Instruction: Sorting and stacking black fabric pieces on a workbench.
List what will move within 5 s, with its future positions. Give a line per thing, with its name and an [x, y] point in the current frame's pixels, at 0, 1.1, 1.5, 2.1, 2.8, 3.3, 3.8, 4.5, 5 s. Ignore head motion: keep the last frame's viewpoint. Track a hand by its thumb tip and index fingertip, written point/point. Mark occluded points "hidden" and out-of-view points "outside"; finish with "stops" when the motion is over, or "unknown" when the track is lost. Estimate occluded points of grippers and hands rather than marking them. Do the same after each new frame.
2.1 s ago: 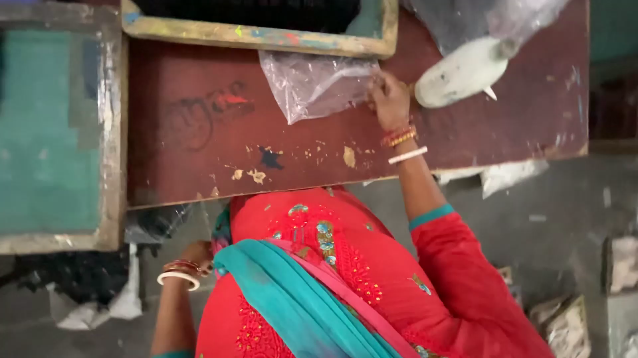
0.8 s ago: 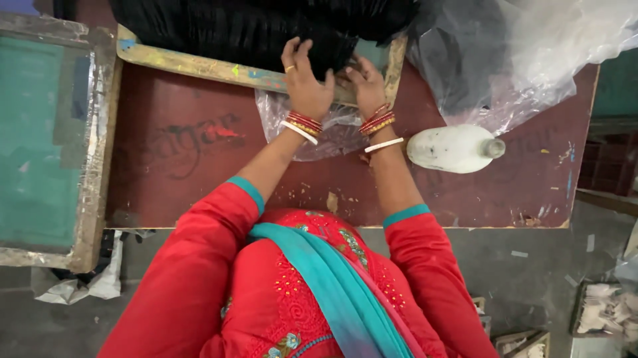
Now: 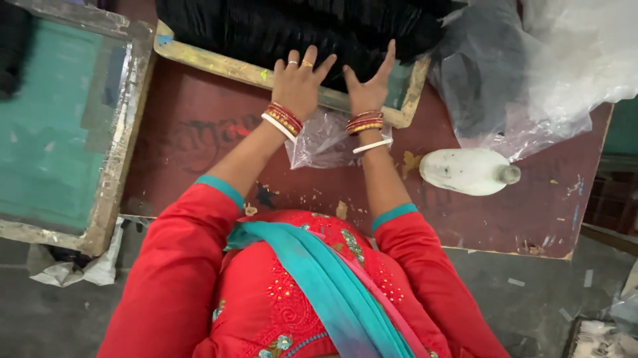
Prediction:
stack of black fabric pieces: hidden hidden hidden [366, 71] [328, 96] [321, 131] [320, 138] [318, 121] [300, 121]
left hand: [314, 80]/[332, 53] [317, 81]/[329, 51] [320, 90]/[329, 54] [379, 62]/[372, 71] [320, 106]/[326, 85] [318, 146]/[329, 115] [317, 156]/[303, 121] [319, 132]/[317, 89] [309, 137]/[294, 75]
right hand: [344, 68]/[395, 41] [340, 60]/[349, 34] [348, 66]/[373, 47] [356, 96]/[377, 80] [344, 106]/[358, 75] [321, 157]/[325, 110] [305, 150]/[309, 131] [322, 145]/[326, 85] [310, 145]/[318, 96]

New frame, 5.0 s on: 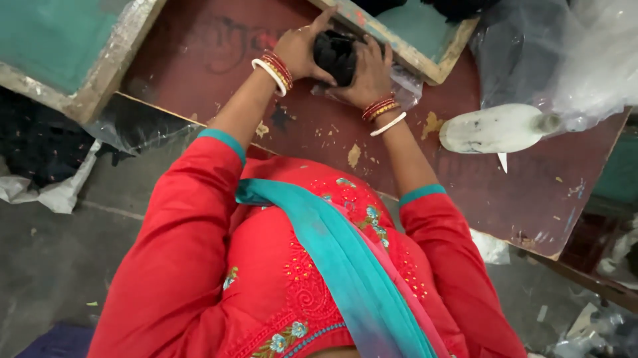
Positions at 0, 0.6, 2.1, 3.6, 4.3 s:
stack of black fabric pieces: [335, 56] [336, 51] [337, 69] stops
thin stack of black fabric pieces: hidden hidden [346, 116] [327, 102] [340, 111]
left hand: [331, 83]/[334, 5] [326, 50]/[304, 3] [324, 111]/[330, 106] [511, 134]/[537, 81] [325, 127]/[328, 103]
right hand: [329, 93]/[353, 39] [333, 101]/[359, 61] [541, 128]/[548, 124] [557, 107]/[560, 104] [353, 120]/[351, 113]

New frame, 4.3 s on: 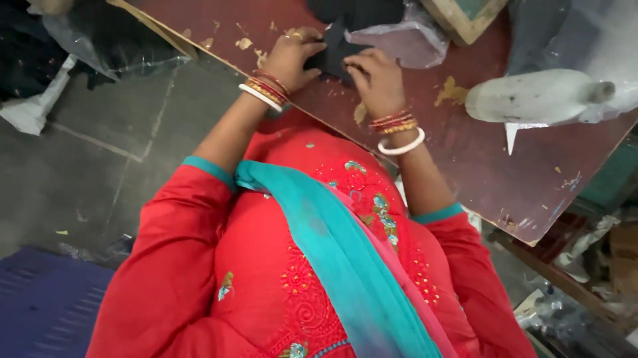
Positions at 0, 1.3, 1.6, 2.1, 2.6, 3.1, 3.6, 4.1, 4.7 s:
thin stack of black fabric pieces: [337, 55] [330, 56] [326, 59] [337, 58] [327, 54] [322, 55] [327, 53] [328, 49] [326, 66]
left hand: [316, 73]/[324, 44] [309, 76]/[322, 31] [315, 80]/[333, 21] [316, 81]/[341, 36] unknown
right hand: [350, 68]/[349, 60] [343, 73]/[342, 64] [327, 63]/[326, 54] [357, 80]/[356, 70] [362, 84]/[362, 75] [326, 72]/[321, 61] [349, 87]/[348, 76] [358, 90]/[357, 79] [328, 85]/[324, 76]

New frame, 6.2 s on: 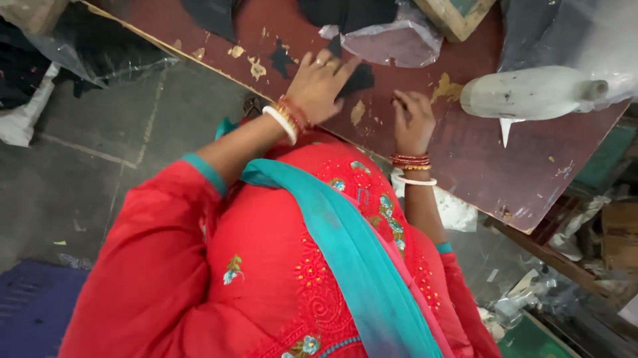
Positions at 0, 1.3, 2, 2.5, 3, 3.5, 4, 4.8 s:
stack of black fabric pieces: [349, 12] outside outside outside outside outside outside outside
thin stack of black fabric pieces: [351, 76] outside stops
left hand: [339, 101]/[355, 55] [320, 23]/outside [324, 35]/outside [308, 37]/outside [319, 38]/[320, 21] [325, 23]/outside [331, 39]/outside [323, 41]/[317, 3]
right hand: [397, 102]/[398, 91] [372, 50]/[369, 30] [328, 44]/[347, 7] [342, 52]/[355, 23] [356, 30]/[369, 10] [335, 42]/[358, 14] [336, 47]/outside [414, 35]/[437, 8]

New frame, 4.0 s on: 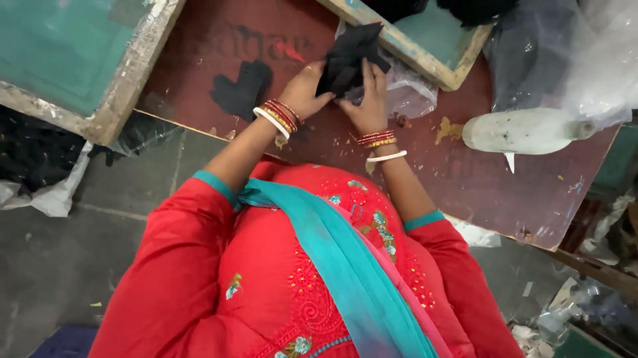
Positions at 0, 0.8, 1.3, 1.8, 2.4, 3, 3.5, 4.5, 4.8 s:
stack of black fabric pieces: [351, 60] [342, 57] [345, 42] stops
stack of black fabric pieces: hidden [394, 76] [343, 110] [340, 109] [334, 93] [351, 104] [337, 88] [348, 70] [344, 84]
left hand: [333, 94]/[328, 63] [326, 97]/[318, 67] [333, 113]/[335, 99] [336, 120]/[344, 101] [333, 112]/[331, 83] [346, 83]/[347, 69] [326, 107]/[328, 74] [337, 96]/[312, 50] [349, 97]/[343, 78]
right hand: [338, 100]/[364, 58] [404, 85]/[421, 61] [359, 115]/[361, 95] [349, 101]/[358, 69] [376, 92]/[361, 86] [335, 116]/[352, 64] [334, 108]/[347, 75] [341, 100]/[344, 83] [336, 113]/[337, 92]

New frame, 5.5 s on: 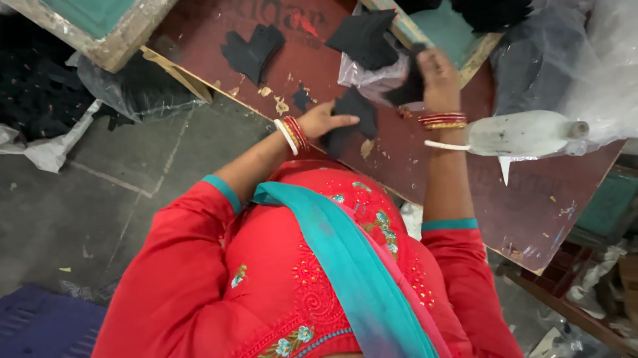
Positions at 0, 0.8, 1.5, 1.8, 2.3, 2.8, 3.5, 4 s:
stack of black fabric pieces: [364, 38] [364, 38] [364, 38] [364, 38] [368, 40] [475, 71] [406, 99] [381, 112]
stack of black fabric pieces: [351, 117] [341, 123] [361, 103] [362, 106] [359, 114] [384, 61] [385, 37] [385, 37]
left hand: [355, 121]/[359, 113] [331, 87]/[355, 117] [347, 118]/[360, 78] [351, 122]/[359, 83] [350, 132]/[358, 92] [379, 78]/[388, 28] [398, 116]/[386, 106] [362, 120]/[372, 99]
right hand: [419, 59]/[415, 60] [348, 126]/[351, 101] [355, 124]/[383, 76] [352, 120]/[376, 86] [359, 62]/[388, 42] [447, 78]/[460, 73] [390, 113]/[396, 108] [369, 120]/[393, 86]

